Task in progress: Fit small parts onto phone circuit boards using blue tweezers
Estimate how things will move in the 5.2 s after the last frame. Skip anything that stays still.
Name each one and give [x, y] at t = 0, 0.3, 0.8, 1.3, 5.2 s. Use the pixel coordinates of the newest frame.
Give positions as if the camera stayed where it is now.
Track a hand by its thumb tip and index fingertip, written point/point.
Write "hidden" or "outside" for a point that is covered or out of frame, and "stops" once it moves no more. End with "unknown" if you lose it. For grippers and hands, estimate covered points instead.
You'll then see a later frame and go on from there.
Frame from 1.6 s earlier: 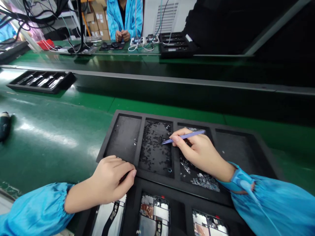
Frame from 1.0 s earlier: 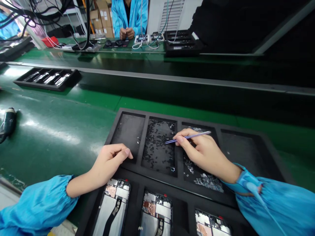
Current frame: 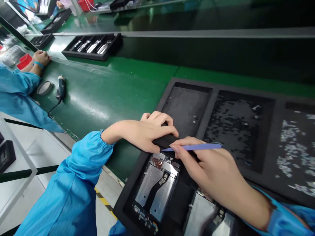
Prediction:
blue tweezers: [192, 147] [192, 149] [210, 140] [214, 130] hidden
black foam tray of four phones: [92, 47] [92, 47] [92, 47] [92, 47] [100, 39]
left hand: [155, 147]/[174, 139] [156, 146]/[175, 139] [157, 148]/[176, 137] [159, 146]/[176, 137] [133, 46]/[127, 39]
right hand: [176, 146]/[174, 152] [175, 147]/[176, 156] [188, 136]/[185, 147] [198, 123]/[190, 138] unknown

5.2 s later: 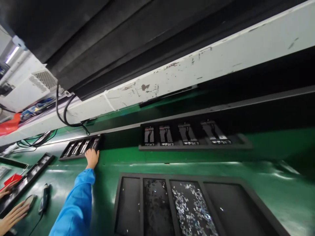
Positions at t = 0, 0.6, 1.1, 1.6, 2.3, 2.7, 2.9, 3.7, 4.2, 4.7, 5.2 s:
blue tweezers: hidden outside outside outside outside [218, 188] [225, 203] [215, 189] [212, 186] [207, 185] outside
black foam tray of four phones: [81, 148] [87, 202] outside outside outside stops
left hand: [100, 149]/[96, 147] outside outside unknown

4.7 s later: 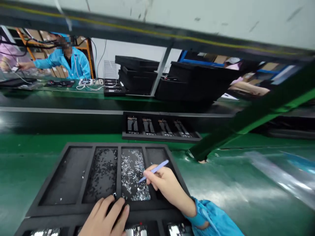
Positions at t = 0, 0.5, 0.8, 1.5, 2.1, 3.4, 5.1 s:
blue tweezers: [154, 171] [202, 206] [204, 225] [202, 225] [205, 227] [206, 229] [157, 200]
right hand: [145, 174]/[147, 182] [189, 203]/[184, 209] [191, 228]/[186, 232] [185, 224]/[184, 230] [188, 223]/[185, 227] [185, 226]/[183, 232] [142, 195]/[140, 191]

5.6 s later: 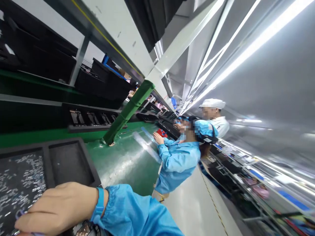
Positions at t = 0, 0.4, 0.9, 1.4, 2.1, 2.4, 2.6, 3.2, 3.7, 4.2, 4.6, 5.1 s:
blue tweezers: [60, 198] [62, 191] outside outside outside outside outside outside outside [67, 189] [51, 207] [53, 193]

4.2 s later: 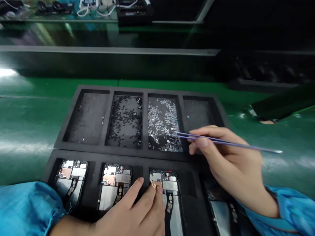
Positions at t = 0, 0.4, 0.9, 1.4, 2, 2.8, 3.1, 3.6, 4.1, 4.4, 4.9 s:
blue tweezers: [226, 143] [201, 149] [199, 138] [201, 142] [199, 147] [196, 145] [198, 147] [199, 146] [194, 158] [193, 159] [192, 159]
left hand: [163, 226]/[165, 201] [158, 216]/[160, 200] [155, 211]/[160, 198] [155, 210]/[160, 197] [158, 210]/[162, 197] [156, 214]/[160, 199] [154, 210]/[160, 198] [154, 211]/[160, 198] [156, 214]/[160, 199] [156, 215]/[160, 200] [158, 213]/[162, 198]
right hand: [196, 138]/[191, 135] [184, 147]/[179, 142] [181, 136]/[177, 139] [183, 139]/[177, 139] [183, 146]/[176, 143] [182, 144]/[174, 140] [181, 146]/[175, 142] [182, 146]/[176, 142] [180, 152]/[169, 146] [181, 154]/[168, 147] [179, 154]/[167, 149]

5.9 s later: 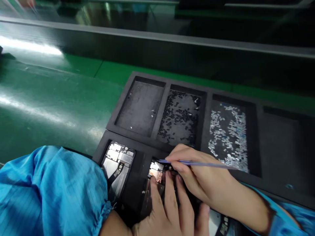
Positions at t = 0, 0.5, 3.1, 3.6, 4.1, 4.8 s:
blue tweezers: [197, 164] [198, 168] [300, 141] [245, 150] [172, 162] [131, 148]
right hand: [178, 159]/[169, 167] [172, 161]/[165, 164] [254, 135]/[241, 142] unknown

